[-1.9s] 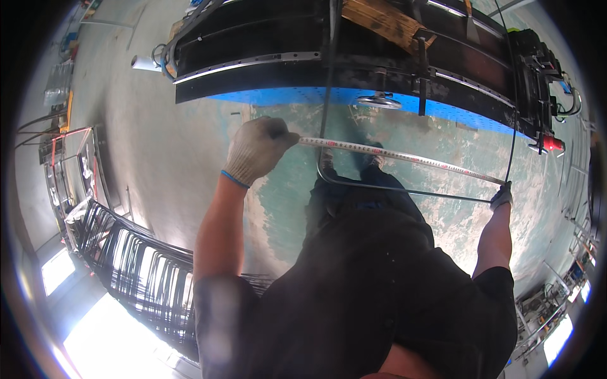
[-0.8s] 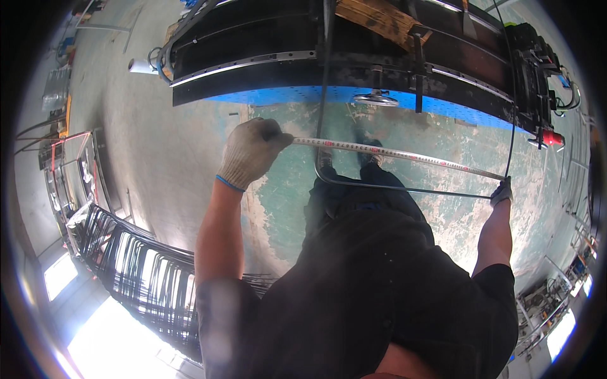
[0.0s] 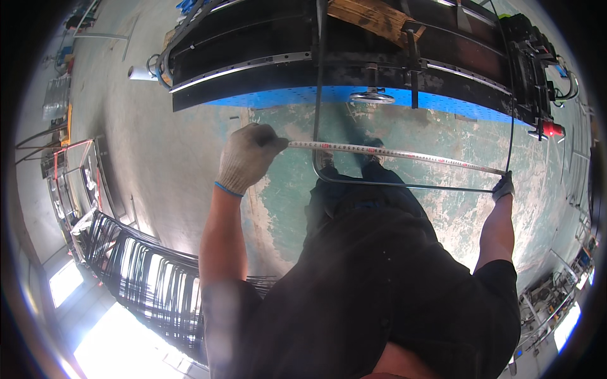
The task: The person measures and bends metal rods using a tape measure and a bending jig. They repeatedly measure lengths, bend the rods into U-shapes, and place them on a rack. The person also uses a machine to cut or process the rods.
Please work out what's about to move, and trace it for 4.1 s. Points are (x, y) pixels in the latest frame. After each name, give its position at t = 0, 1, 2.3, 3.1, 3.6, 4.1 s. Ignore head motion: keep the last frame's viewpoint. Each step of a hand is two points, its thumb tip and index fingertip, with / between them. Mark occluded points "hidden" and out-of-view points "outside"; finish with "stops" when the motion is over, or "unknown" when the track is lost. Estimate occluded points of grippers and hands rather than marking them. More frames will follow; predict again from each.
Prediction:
green tape measure: (299, 145) (296, 147) (326, 141) (317, 191) (289, 205) (250, 269)
U-shaped black metal rod: (408, 186) (405, 182) (426, 163) (414, 177) (395, 177) (325, 197)
left hand: (282, 142)/(274, 144) (281, 145)/(272, 150) (315, 144)/(307, 147) (322, 163)/(327, 166) (290, 185)/(290, 189) (235, 262)/(240, 259)
right hand: (510, 169)/(505, 178) (507, 173)/(505, 177) (505, 146)/(506, 142) (503, 150)/(494, 160) (498, 141)/(487, 146) (475, 12)/(461, 7)

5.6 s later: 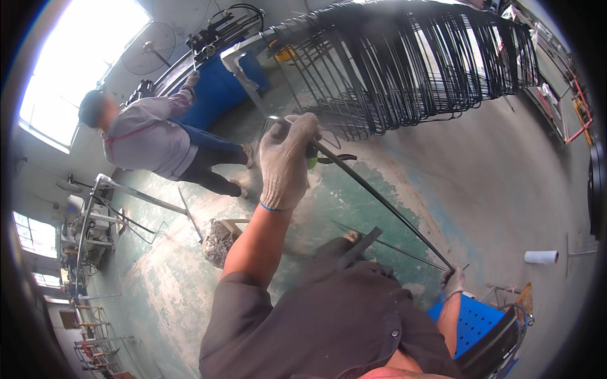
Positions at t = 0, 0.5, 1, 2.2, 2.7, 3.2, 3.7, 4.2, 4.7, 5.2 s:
green tape measure: (311, 161) (248, 93) hidden (382, 124) (481, 127) (520, 116) (525, 107) (523, 89) (538, 105) (545, 109)
U-shaped black metal rod: (384, 202) (307, 139) (275, 100) hidden hidden hidden hidden hidden hidden hidden
U-shaped black metal rod: hidden hidden hidden hidden hidden hidden hidden (523, 54) (518, 49) (560, 69)
left hand: (308, 119)/(313, 128) (246, 63)/(249, 67) (268, 71)/(269, 72) (385, 108)/(385, 111) (491, 118)/(489, 129) (526, 117)/(520, 121) (525, 100)/(525, 105) (519, 80)/(520, 85) (532, 96)/(533, 100) (540, 101)/(541, 104)
right hand: (455, 264)/(449, 271) (374, 210)/(372, 221) (316, 145)/(316, 155) (406, 141)/(403, 144) (489, 128)/(486, 129) (541, 130)/(538, 132) (543, 86)/(541, 88) (522, 54)/(521, 54) (517, 48)/(517, 49) (555, 52)/(553, 52)

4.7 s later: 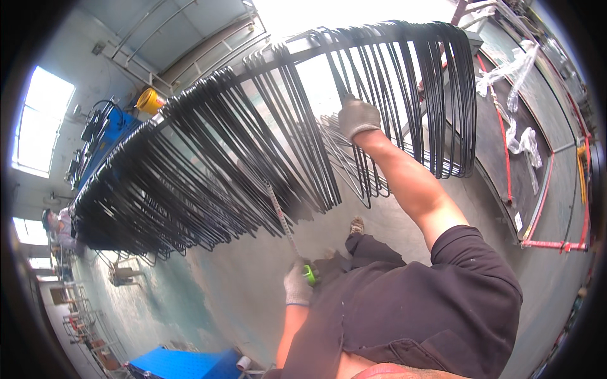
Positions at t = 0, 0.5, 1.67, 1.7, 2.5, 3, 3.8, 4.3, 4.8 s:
green tape measure: (309, 275) (333, 287) (417, 351) (415, 353) outside (392, 373) (451, 362) (447, 363) outside
U-shaped black metal rod: (351, 109) (473, 237) (510, 350) (510, 351) (441, 365) (447, 371) (463, 360) (462, 360) (455, 357)
left hand: (295, 256)/(305, 261) (322, 271)/(330, 273) (420, 340)/(420, 342) (418, 342)/(419, 345) outside (394, 372)/(387, 374) (462, 353)/(457, 359) (460, 355)/(455, 360) outside
right hand: (345, 109)/(351, 107) (494, 151)/(479, 148) (535, 332)/(533, 328) (532, 336)/(530, 332) (489, 325)/(489, 318) (491, 337)/(495, 328) (498, 330)/(492, 332) (493, 330)/(490, 333) (513, 306)/(511, 311)

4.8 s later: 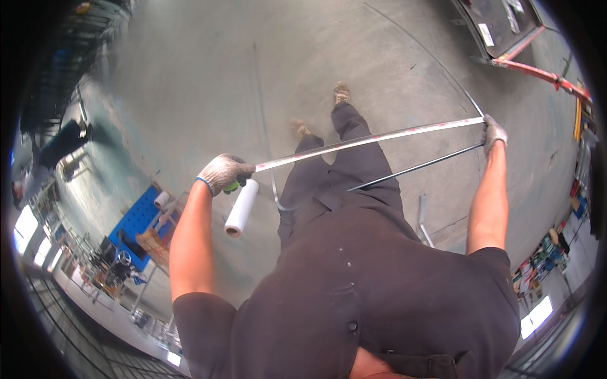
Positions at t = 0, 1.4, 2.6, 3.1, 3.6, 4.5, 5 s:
green tape measure: (233, 186) (265, 222) (267, 230) (269, 231) (254, 198) (264, 178) (247, 158)
U-shaped black metal rod: (389, 176) (427, 200) (426, 208) (430, 210) (430, 163) hidden hidden
left hand: (254, 167)/(248, 176) (274, 201)/(268, 209) (276, 209)/(269, 216) (277, 209)/(272, 217) (260, 178)/(262, 185) (253, 158)/(261, 162) (235, 139)/(244, 143)
right hand: (484, 113)/(483, 121) (505, 126)/(504, 129) (502, 133)/(502, 137) (506, 132)/(505, 136) (537, 92)/(520, 81) unknown

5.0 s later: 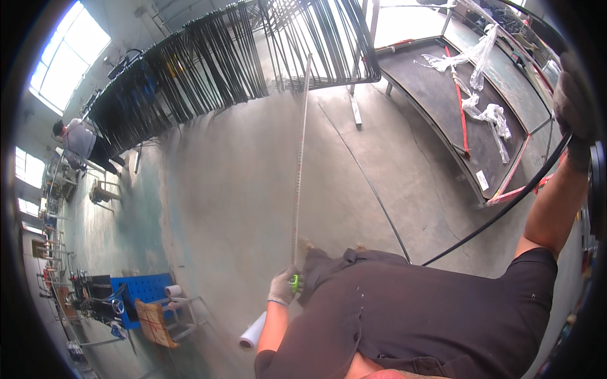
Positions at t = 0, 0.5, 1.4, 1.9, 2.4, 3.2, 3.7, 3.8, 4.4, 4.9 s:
green tape measure: (296, 282) (240, 258) (193, 214) (147, 197) (126, 181) (112, 178) (119, 185) (119, 188) (116, 205) (116, 187)
U-shaped black metal rod: (479, 144) (389, 66) (300, 4) hidden hidden hidden hidden hidden hidden hidden
U-shaped black metal rod: hidden hidden hidden hidden hidden (120, 100) (126, 90) (129, 93) (137, 95) (100, 108)
left hand: (291, 265)/(296, 271) (232, 241)/(240, 247) (184, 204)/(191, 207) (140, 190)/(146, 192) (121, 178)/(126, 179) (113, 170)/(115, 174) (119, 176)/(121, 179) (120, 180)/(122, 183) (115, 198)/(118, 200) (116, 179)/(119, 183)

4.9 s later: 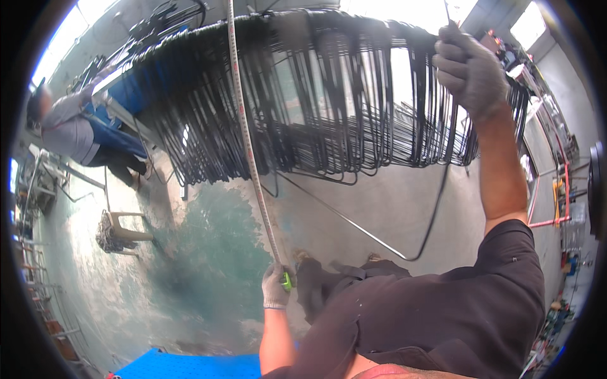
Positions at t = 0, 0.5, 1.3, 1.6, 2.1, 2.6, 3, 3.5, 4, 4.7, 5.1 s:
green tape measure: (286, 280) (371, 280) (380, 284) (384, 292) (389, 328) (417, 321) (412, 338) (385, 323) (412, 311) (408, 309) (404, 300)
U-shaped black metal rod: (452, 123) (542, 179) (541, 313) (537, 331) (502, 347) (420, 344) (417, 349) (408, 350) (408, 350) (399, 348) (398, 349)
left hand: (275, 262)/(285, 269) (359, 262)/(367, 266) (381, 263)/(382, 271) (387, 271)/(389, 279) (394, 307)/(394, 315) (425, 299)/(424, 308) (424, 322)/(415, 332) (393, 319)/(382, 323) (418, 308)/(408, 313) (409, 315)/(401, 316) (404, 304)/(397, 306)
right hand: (448, 25)/(457, 40) (559, 135)/(552, 138) (555, 300)/(549, 302) (553, 317)/(547, 317) (528, 328)/(526, 327) (443, 356)/(443, 358) (429, 348)/(429, 348) (431, 353)/(430, 354) (426, 353)/(425, 354) (435, 360)/(435, 359) (435, 360)/(435, 358)

